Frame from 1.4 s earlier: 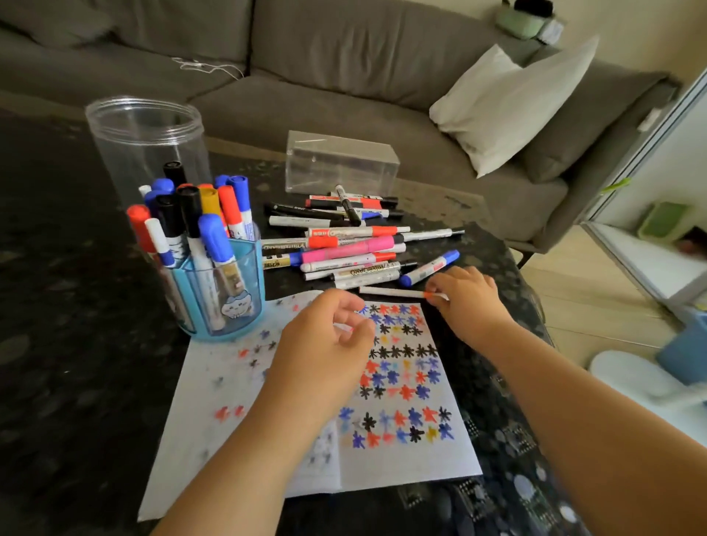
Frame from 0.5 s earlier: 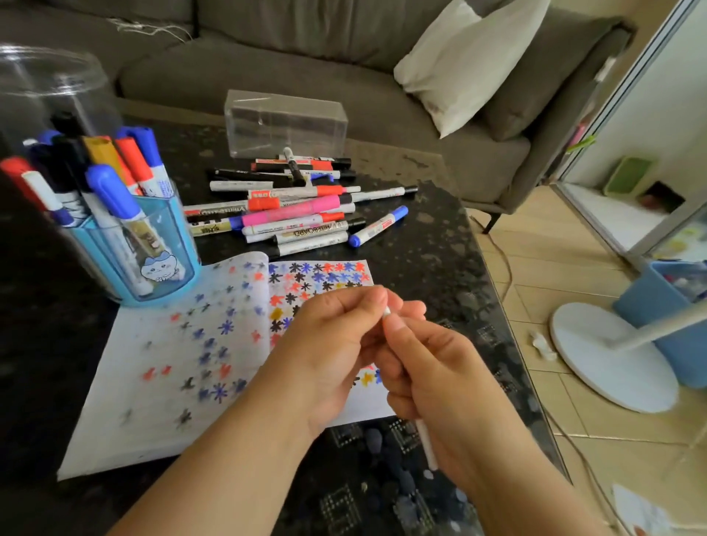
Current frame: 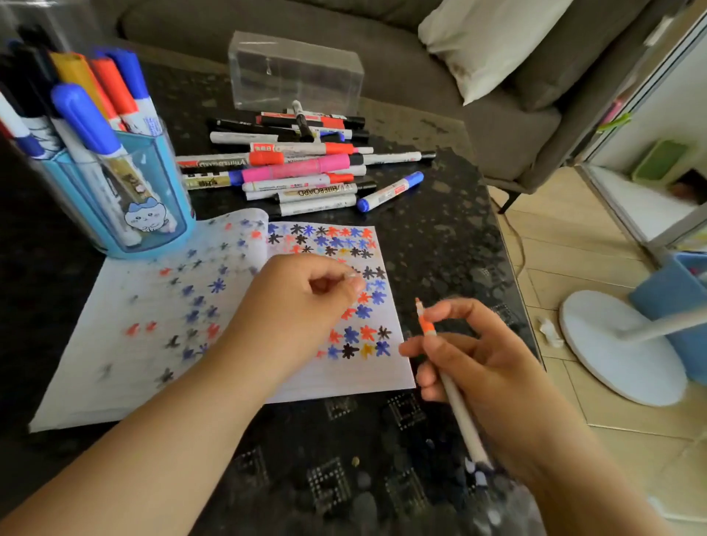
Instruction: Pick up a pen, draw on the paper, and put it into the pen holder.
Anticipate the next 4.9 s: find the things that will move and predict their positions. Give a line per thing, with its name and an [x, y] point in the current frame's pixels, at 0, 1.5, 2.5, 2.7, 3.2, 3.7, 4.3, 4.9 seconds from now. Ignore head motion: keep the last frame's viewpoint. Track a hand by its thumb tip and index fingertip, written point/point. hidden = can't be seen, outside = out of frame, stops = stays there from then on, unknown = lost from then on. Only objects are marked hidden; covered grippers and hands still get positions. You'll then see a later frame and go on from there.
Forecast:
thin white pen with orange band: [451, 387] [476, 347] [435, 286] [399, 276] [320, 271] [140, 231] [95, 10] [123, 135]
small translucent white pen cap: [351, 276] [367, 324] [286, 252] [260, 253] [216, 253] [43, 186] outside [102, 97]
left hand: [368, 275]/[373, 275] [383, 323]/[385, 315] [281, 252]/[305, 250] [255, 252]/[279, 250] [211, 251]/[232, 252] [58, 171]/[47, 158] [40, 159]/[25, 106] [217, 209]/[223, 198]
right hand: [421, 336]/[413, 322] [410, 328]/[426, 350] [357, 243]/[369, 287] [332, 243]/[330, 279] [236, 232]/[260, 281] [168, 266]/[147, 224] [106, 13]/[60, 8] [341, 207]/[336, 187]

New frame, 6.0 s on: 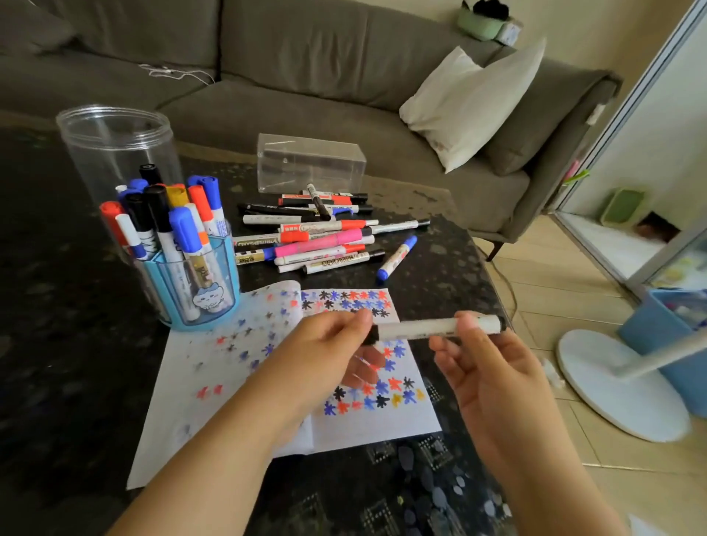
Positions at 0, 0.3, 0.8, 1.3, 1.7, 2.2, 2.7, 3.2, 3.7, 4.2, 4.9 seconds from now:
white marker with black ends: [433, 328] [382, 358] [416, 416] [412, 423] [485, 391] [440, 397] [399, 426] [402, 424] [407, 415] [439, 362] [405, 319]
black marker cap: [369, 334] [345, 295] [386, 330] [336, 316] [348, 357] [334, 362] [315, 378] [317, 380] [316, 371] [334, 343] [323, 333]
left hand: [371, 306]/[384, 327] [352, 301]/[364, 306] [381, 315]/[427, 329] [350, 302]/[358, 311] [369, 371]/[369, 354] [352, 375]/[352, 360] [327, 390]/[330, 373] [329, 388]/[329, 370] [324, 378]/[324, 364] [322, 351]/[339, 339] [319, 340]/[333, 332]
right hand: [464, 317]/[450, 321] [387, 380]/[390, 369] [390, 334]/[370, 362] [388, 359]/[371, 396] [444, 367]/[423, 355] [370, 387]/[385, 408] [326, 416]/[340, 427] [325, 413]/[344, 433] [336, 402]/[354, 422] [399, 341]/[405, 367] [451, 311]/[419, 318]

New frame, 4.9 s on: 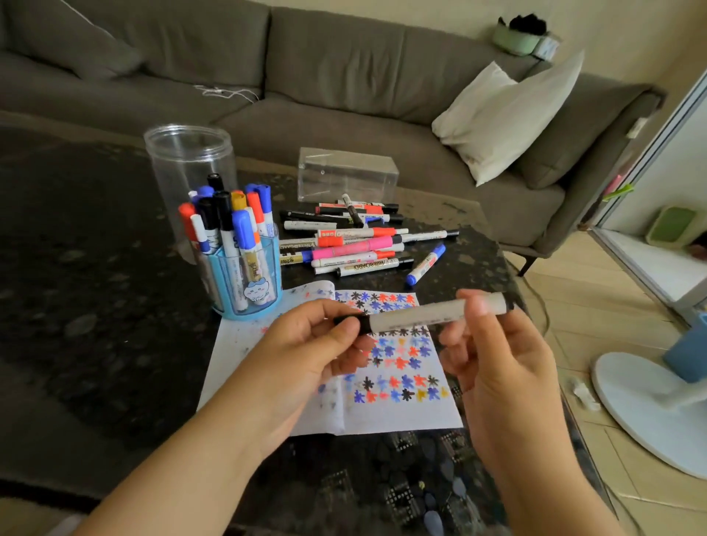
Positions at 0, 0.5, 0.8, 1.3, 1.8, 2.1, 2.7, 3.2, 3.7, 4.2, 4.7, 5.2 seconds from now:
white marker with black ends: [431, 315] outside hidden hidden hidden hidden hidden hidden hidden hidden hidden hidden
white marker with blue ends: [425, 265] [425, 265] [425, 265] [425, 265] [425, 265] [425, 265] [438, 268] [428, 401] [417, 371] [415, 412] [401, 374] [427, 412]
blue marker cap: [439, 250] [439, 250] [439, 250] [439, 250] [439, 250] [439, 250] [427, 249] [412, 338] [395, 343] [395, 344] [385, 350] [354, 333]
left hand: [354, 327]/[366, 321] outside unknown
right hand: [471, 298]/[444, 309] outside unknown

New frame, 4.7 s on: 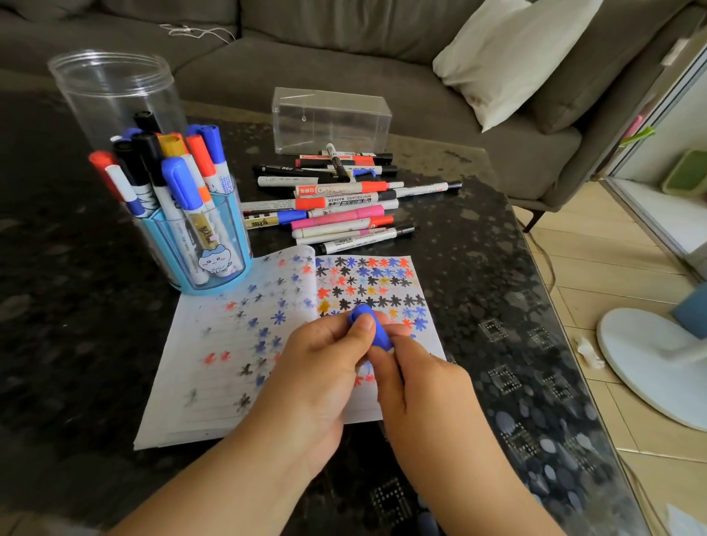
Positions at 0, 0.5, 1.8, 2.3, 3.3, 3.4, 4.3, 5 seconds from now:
white marker with blue ends: [389, 359] [420, 406] [406, 414] [401, 414] [477, 380] [481, 373] hidden hidden
blue marker cap: [371, 328] [328, 311] [315, 358] [316, 355] [381, 419] [409, 447] hidden hidden
left hand: [372, 318]/[399, 325] [343, 299]/[355, 299] [339, 355]/[345, 335] [336, 349]/[341, 331] [385, 402]/[406, 420] [419, 431]/[435, 452] unknown
right hand: [361, 340]/[358, 339] [401, 360]/[379, 351] [347, 398]/[361, 409] [339, 403]/[349, 404] [446, 350]/[481, 393] [443, 339]/[468, 383] unknown

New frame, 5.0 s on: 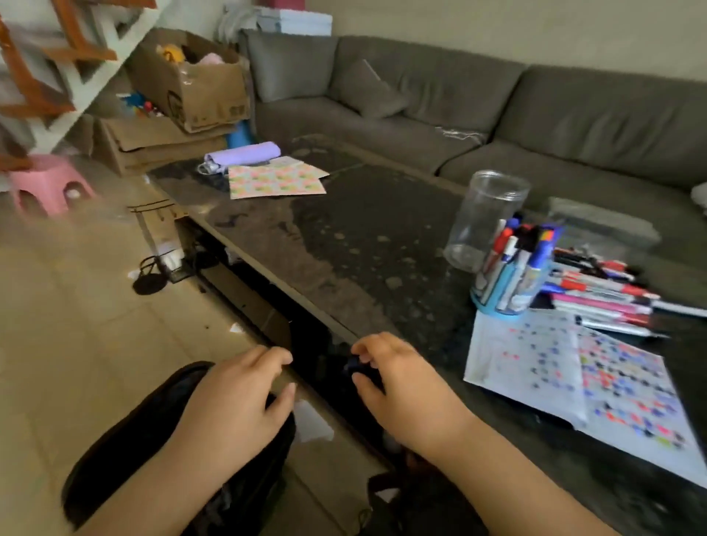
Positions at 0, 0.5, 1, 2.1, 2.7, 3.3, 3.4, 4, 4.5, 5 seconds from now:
black-ended whiteboard marker with barcode: [619, 327] [619, 327] [610, 330] outside [683, 455] outside [702, 444] [681, 455] [688, 453] [693, 451]
black whiteboard marker cap: [659, 335] [659, 335] hidden [647, 379] [575, 349] [555, 382] stops
left hand: [303, 376]/[303, 347] [616, 339]/[613, 318] [642, 337]/[644, 328] outside [641, 346]/[642, 357] [606, 387]/[607, 378] [603, 387]/[603, 378] stops
right hand: [351, 369]/[345, 339] [641, 369]/[639, 346] [653, 340]/[641, 315] outside/[694, 381] [665, 413]/[665, 387] [637, 403]/[641, 418] [631, 404]/[637, 420] [603, 413]/[634, 433] [608, 411]/[629, 430] [615, 411]/[636, 431]

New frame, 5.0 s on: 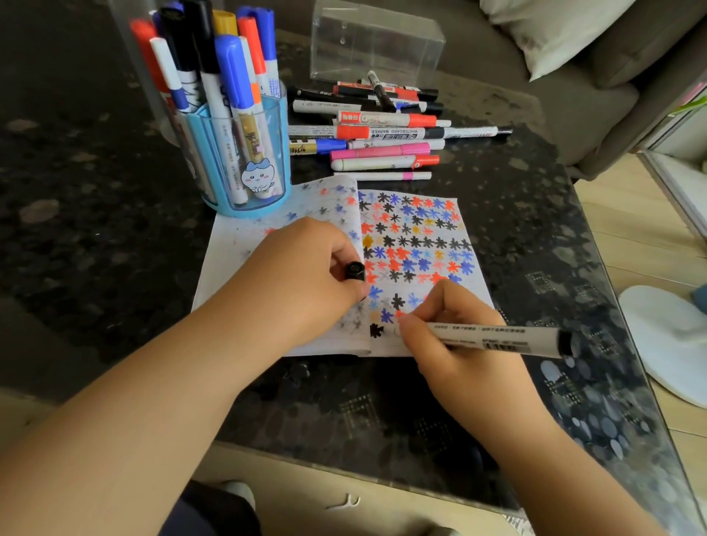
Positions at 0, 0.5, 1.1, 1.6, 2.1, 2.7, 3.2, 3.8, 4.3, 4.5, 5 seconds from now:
black-ended whiteboard marker with barcode: [484, 337] [604, 287] [559, 259] [325, 195] outside outside outside outside [191, 34] [192, 45] [210, 73]
black whiteboard marker cap: [355, 271] [412, 247] [441, 252] [279, 168] outside outside outside outside outside outside [201, 11]
blue pen holder with markers: [240, 154] [240, 154] [240, 154] [240, 154] [243, 153] [246, 162] [240, 153] [235, 149] [232, 148] [228, 146] [211, 123]
left hand: [379, 283]/[375, 273] [406, 260]/[418, 246] [440, 248]/[455, 244] [312, 175]/[314, 171] [220, 145]/[188, 75] [221, 160]/[169, 60] [224, 156]/[142, 28] [224, 160]/[140, 44] [226, 160]/[151, 46] [229, 163]/[153, 49] [279, 173]/[278, 141]
right hand: [397, 314]/[420, 338] [526, 250]/[537, 282] [483, 204]/[513, 265] [304, 226]/[279, 163] outside outside outside outside [153, 12]/outside outside [381, 94]/[369, 71]

